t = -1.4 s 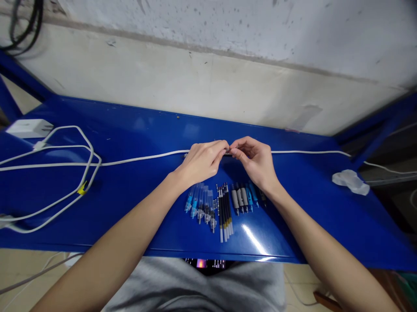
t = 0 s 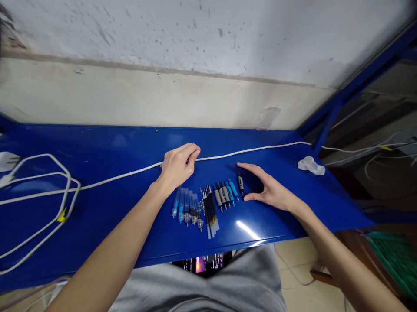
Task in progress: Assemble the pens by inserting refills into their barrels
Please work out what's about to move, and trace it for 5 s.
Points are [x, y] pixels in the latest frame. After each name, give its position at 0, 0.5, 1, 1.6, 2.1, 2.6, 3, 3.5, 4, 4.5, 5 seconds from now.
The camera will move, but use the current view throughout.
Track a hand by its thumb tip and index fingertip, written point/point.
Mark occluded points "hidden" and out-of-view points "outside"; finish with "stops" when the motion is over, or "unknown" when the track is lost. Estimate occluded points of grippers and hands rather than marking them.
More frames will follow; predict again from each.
clear pen barrel with black clip: hidden hidden hidden hidden hidden [202, 159] [202, 153] [200, 152] stops
grey pen grip with tip: [241, 185] [241, 185] [241, 185] [241, 160] [221, 150] [210, 154] [210, 149] [208, 148] stops
right hand: [242, 199]/[238, 164] [238, 202]/[228, 166] [239, 205]/[226, 167] [241, 171]/[236, 153] [224, 133]/[218, 148] [210, 141]/[208, 149] [214, 140]/[214, 140] [212, 142]/[213, 142] [212, 143]/[214, 145] [212, 143]/[214, 146] [209, 145]/[212, 145]

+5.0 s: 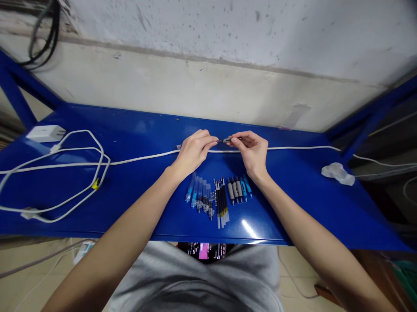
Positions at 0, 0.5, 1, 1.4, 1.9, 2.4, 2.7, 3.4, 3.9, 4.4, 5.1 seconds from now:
clear pen barrel with black clip: [216, 141] [189, 147] [194, 139] [205, 137] [221, 145] [217, 144] [220, 142] [218, 144] [216, 144] [214, 139] [157, 189]
grey pen grip with tip: [228, 140] [228, 142] [229, 145] [229, 147] [232, 143] [236, 146] [234, 143] [228, 146] [231, 147] [229, 138] [173, 170]
left hand: [216, 141]/[220, 142] [211, 151]/[228, 134] [220, 156]/[240, 131] [220, 146]/[229, 125] [219, 147]/[220, 147] [213, 144]/[217, 143] [221, 144]/[220, 143] [220, 143]/[220, 145] [215, 145]/[215, 146] [211, 141]/[209, 140] [169, 219]/[174, 207]
right hand: [230, 137]/[233, 138] [220, 150]/[214, 149] [223, 144]/[220, 154] [220, 146]/[217, 147] [234, 134]/[230, 147] [224, 142]/[228, 152] [225, 141]/[225, 145] [229, 136]/[240, 159] [225, 140]/[230, 156] [239, 135]/[232, 143] [244, 135]/[236, 138]

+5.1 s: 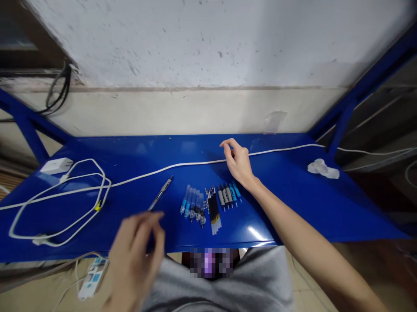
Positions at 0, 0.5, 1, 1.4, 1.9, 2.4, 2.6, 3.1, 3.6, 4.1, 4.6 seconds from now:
left hand: [163, 230]/[167, 218] [202, 287]/[215, 266] unknown
right hand: [225, 145]/[220, 149] [229, 142]/[224, 147] [225, 146]/[221, 151] [223, 150]/[219, 154] [221, 152]/[218, 155] [221, 153]/[218, 156] [221, 153]/[217, 156] [220, 153]/[216, 156] [215, 158]/[210, 157] [219, 232]/[206, 178] [220, 225]/[205, 175]

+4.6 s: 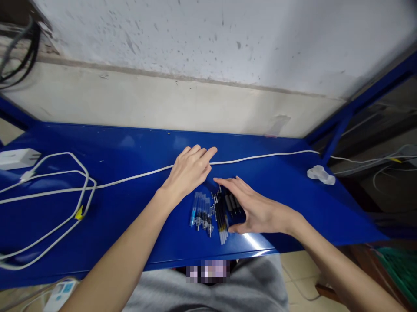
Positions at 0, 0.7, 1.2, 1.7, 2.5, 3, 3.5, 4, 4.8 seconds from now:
black ink refill: hidden [223, 151] [223, 153] [225, 154] [224, 160] [224, 160] [222, 160] [222, 160] [215, 155]
left hand: [206, 160]/[216, 149] [212, 161]/[217, 159] [217, 169]/[218, 165] [218, 164]/[216, 164] [218, 163]/[216, 165] [217, 162]/[215, 165] [216, 161]/[214, 166] [216, 161]/[213, 166] [208, 156]/[207, 162]
right hand: [231, 234]/[216, 180] [217, 167]/[231, 133] [217, 166]/[224, 142] [232, 152]/[230, 147] [239, 234]/[209, 229] unknown

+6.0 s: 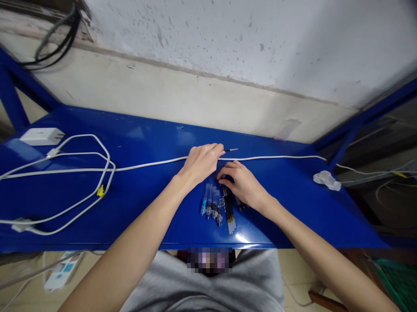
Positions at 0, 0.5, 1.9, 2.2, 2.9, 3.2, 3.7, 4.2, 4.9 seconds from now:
clear pen barrel with blue clip: hidden hidden hidden hidden [222, 156] [222, 157] [220, 158] [222, 158] [190, 163]

